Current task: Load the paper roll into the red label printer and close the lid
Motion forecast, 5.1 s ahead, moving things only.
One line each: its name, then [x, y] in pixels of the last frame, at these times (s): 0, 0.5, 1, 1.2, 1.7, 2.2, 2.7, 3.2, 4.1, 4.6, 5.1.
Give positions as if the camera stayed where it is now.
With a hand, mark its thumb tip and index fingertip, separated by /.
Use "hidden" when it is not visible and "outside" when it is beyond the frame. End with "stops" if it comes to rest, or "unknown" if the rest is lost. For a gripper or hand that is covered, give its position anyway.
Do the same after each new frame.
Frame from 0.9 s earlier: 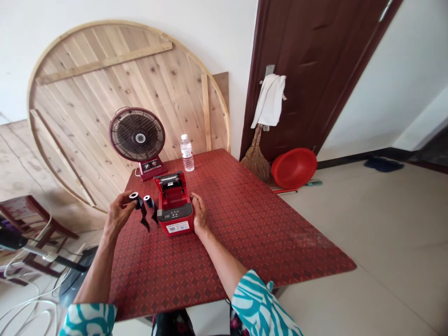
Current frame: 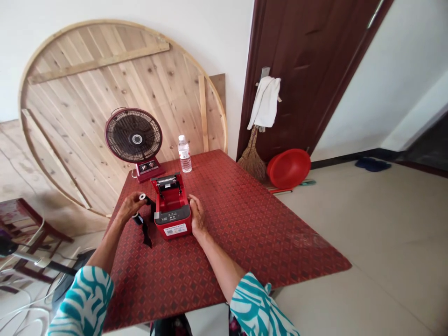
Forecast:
black paper roll with white end: [138, 219] [172, 199] [170, 205] stops
black paper roll with white end: [145, 199] [134, 218] stops
left hand: [147, 200]/[145, 198] [174, 204]/[177, 199] [172, 200]/[174, 201] [161, 213]/[167, 212] [168, 221]/[170, 214] [157, 217]/[161, 208] [153, 210]/[157, 206] [158, 211]/[157, 205] [157, 216]/[157, 206] [158, 216]/[157, 206] [157, 206]/[159, 200]
right hand: [192, 200]/[188, 196] [191, 199]/[187, 195] [190, 199]/[187, 195] [191, 200]/[187, 196] [184, 171]/[179, 169] [190, 196]/[180, 197] [192, 198]/[182, 196] unknown

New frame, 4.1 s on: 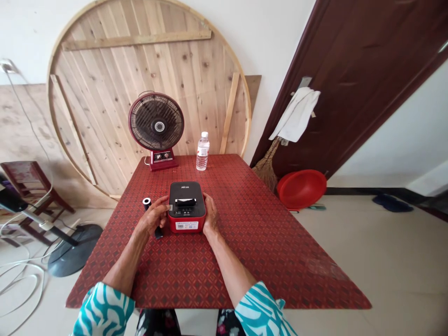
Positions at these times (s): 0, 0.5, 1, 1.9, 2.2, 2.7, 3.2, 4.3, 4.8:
black paper roll with white end: [147, 203] [147, 203] [147, 203] [147, 203] [147, 203] [147, 203] [147, 203] [183, 195] [183, 201]
left hand: [170, 206]/[169, 196] [171, 207]/[168, 196] [173, 196]/[174, 191] [183, 201]/[189, 200] [183, 202]/[188, 201] [176, 186]/[179, 179] [158, 199]/[158, 193] [184, 198]/[189, 192] [183, 203]/[191, 201]

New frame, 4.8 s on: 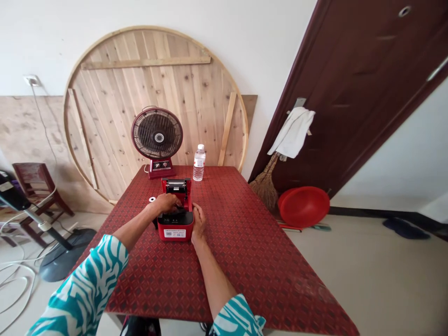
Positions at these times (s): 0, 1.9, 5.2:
left hand: [175, 210]/[183, 210] [158, 207]/[162, 201] [175, 209]/[185, 204]

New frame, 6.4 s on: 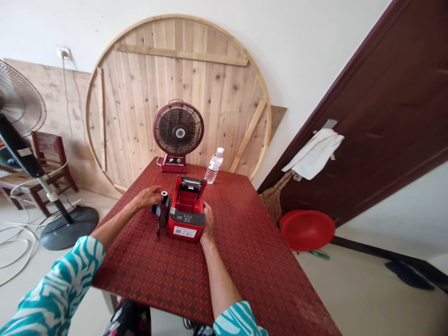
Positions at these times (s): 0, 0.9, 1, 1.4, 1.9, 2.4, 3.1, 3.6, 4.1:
black paper roll with white end: [165, 197] [155, 202] stops
left hand: [160, 198]/[162, 192] [189, 207]/[193, 203] [187, 209]/[191, 207] [190, 202]/[190, 205] [184, 230]/[187, 214] [183, 229]/[181, 201] [170, 207]/[171, 199] [176, 207]/[176, 202] [178, 206]/[177, 202]

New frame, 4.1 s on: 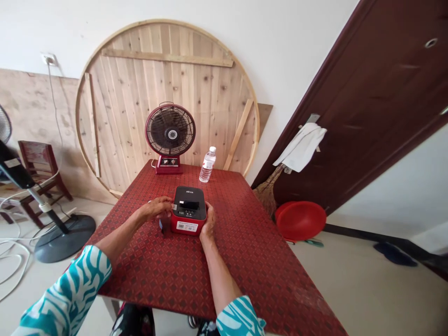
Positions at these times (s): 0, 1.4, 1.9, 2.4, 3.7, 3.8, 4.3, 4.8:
black paper roll with white end: [152, 205] [152, 205] [152, 205] [152, 205] [152, 205] [152, 205] [153, 207] [183, 193]
left hand: [175, 207]/[174, 203] [182, 196]/[186, 197] [190, 198]/[193, 198] [190, 206]/[192, 203] [161, 195]/[161, 190] [161, 197]/[162, 192] [151, 211]/[154, 200] [178, 198]/[181, 186]

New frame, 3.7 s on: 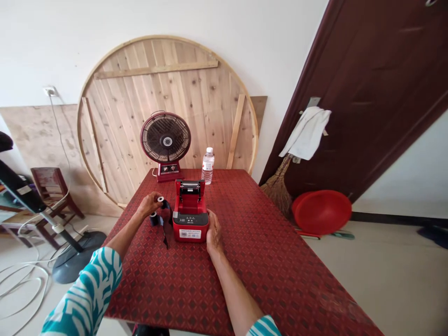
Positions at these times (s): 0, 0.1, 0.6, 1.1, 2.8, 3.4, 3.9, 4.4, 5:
black paper roll with white end: [154, 218] [154, 218] [154, 218] [181, 200] [190, 211] stops
left hand: [162, 204]/[162, 200] [163, 207]/[163, 201] [153, 222]/[156, 210] [177, 206]/[180, 193] [182, 218]/[186, 216] [179, 218]/[179, 209] [166, 210]/[171, 205] [176, 215]/[176, 207] [178, 216]/[179, 210]
right hand: [212, 214]/[205, 210] [211, 214]/[205, 210] [212, 214]/[205, 210] [211, 215]/[205, 210] [212, 195]/[204, 194] [214, 210]/[205, 207] unknown

